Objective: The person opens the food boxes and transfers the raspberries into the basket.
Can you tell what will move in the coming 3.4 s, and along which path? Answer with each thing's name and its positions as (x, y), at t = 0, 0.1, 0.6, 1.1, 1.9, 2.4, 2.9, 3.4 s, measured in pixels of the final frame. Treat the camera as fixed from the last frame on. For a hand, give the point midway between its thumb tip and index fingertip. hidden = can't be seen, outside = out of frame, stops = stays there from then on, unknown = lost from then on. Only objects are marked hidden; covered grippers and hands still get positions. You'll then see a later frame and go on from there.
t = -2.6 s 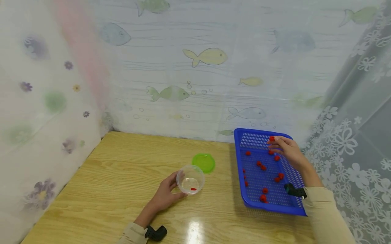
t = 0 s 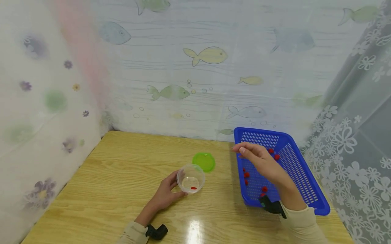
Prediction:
right hand: (234, 150) (226, 154) (198, 169) (192, 175) (190, 185) stops

